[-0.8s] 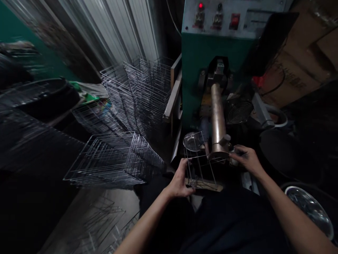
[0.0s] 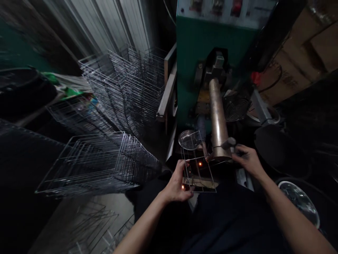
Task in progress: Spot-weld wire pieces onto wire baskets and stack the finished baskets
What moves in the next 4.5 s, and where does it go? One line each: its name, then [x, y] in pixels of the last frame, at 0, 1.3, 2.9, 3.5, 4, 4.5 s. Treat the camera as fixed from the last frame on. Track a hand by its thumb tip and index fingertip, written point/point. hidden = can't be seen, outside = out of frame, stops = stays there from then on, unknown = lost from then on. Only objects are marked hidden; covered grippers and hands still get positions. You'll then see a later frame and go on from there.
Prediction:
wire basket with arched handle: [202, 165] [199, 164] [204, 181] [201, 182] [202, 179] [204, 174]
thin wire piece: hidden hidden [240, 158] [214, 166] [215, 162] [216, 160]
left hand: [192, 189]/[189, 161] [194, 184]/[186, 162] [190, 207]/[186, 176] [187, 215]/[182, 181] [191, 212]/[185, 178] [193, 207]/[188, 174]
right hand: [228, 154]/[235, 158] [285, 237]/[288, 233] [265, 158]/[268, 167] [234, 159]/[240, 165] [235, 156]/[238, 161] [236, 154]/[237, 158]

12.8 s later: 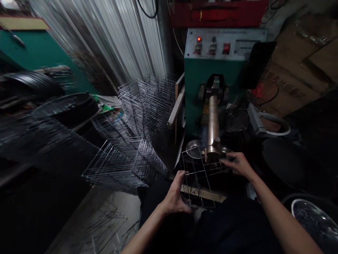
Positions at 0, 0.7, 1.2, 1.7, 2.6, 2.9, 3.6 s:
wire basket with arched handle: [202, 178] [205, 177] [205, 177] [204, 176] [206, 178] [205, 180] [201, 171]
left hand: [194, 212]/[187, 172] [198, 213]/[190, 172] [198, 212]/[192, 171] [198, 209]/[192, 171] [197, 205]/[194, 170] [198, 208]/[191, 171] [197, 197]/[189, 164]

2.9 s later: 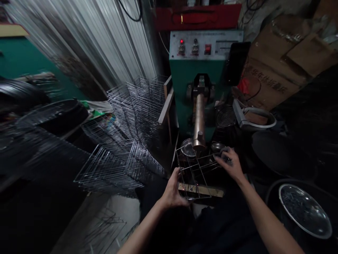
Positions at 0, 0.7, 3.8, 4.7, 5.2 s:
wire basket with arched handle: [196, 174] [192, 166] [207, 231] [204, 233] [209, 236]
left hand: [190, 201]/[183, 168] [190, 191]/[180, 161] unknown
right hand: [215, 158]/[222, 162] [210, 150]/[217, 154] [214, 172]/[211, 169] [207, 168]/[206, 170] [210, 165]/[208, 165]

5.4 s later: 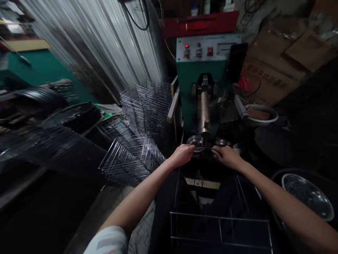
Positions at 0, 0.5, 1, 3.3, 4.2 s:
wire basket with arched handle: [215, 208] [217, 206] [216, 209] [201, 198] [214, 216]

